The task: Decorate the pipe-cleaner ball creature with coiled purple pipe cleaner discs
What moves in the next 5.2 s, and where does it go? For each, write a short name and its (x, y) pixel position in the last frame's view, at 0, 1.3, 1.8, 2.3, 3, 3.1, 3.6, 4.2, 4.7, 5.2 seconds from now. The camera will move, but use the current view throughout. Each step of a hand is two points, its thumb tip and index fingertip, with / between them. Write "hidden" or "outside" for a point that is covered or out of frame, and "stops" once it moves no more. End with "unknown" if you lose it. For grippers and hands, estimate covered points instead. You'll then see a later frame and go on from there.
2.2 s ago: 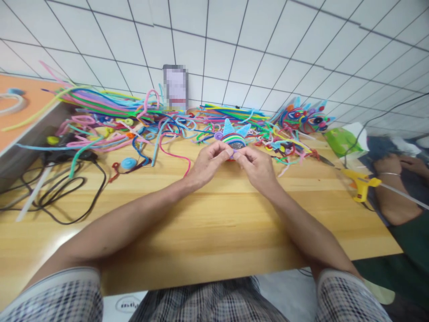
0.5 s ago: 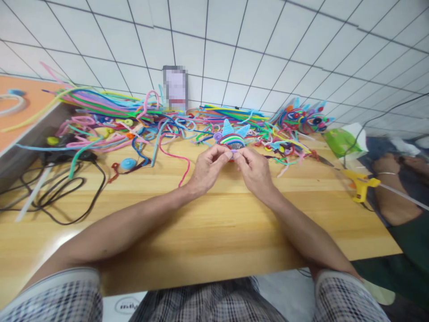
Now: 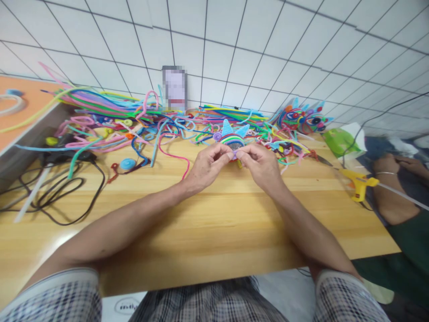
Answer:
right hand: (236, 152)/(234, 158) (233, 152)/(233, 154) (224, 158)/(229, 157) (240, 151)/(237, 151) (236, 148)/(238, 150) (235, 149)/(238, 150) (232, 153)/(236, 155) (235, 152)/(235, 156) (231, 152)/(231, 153) (235, 154)/(236, 159)

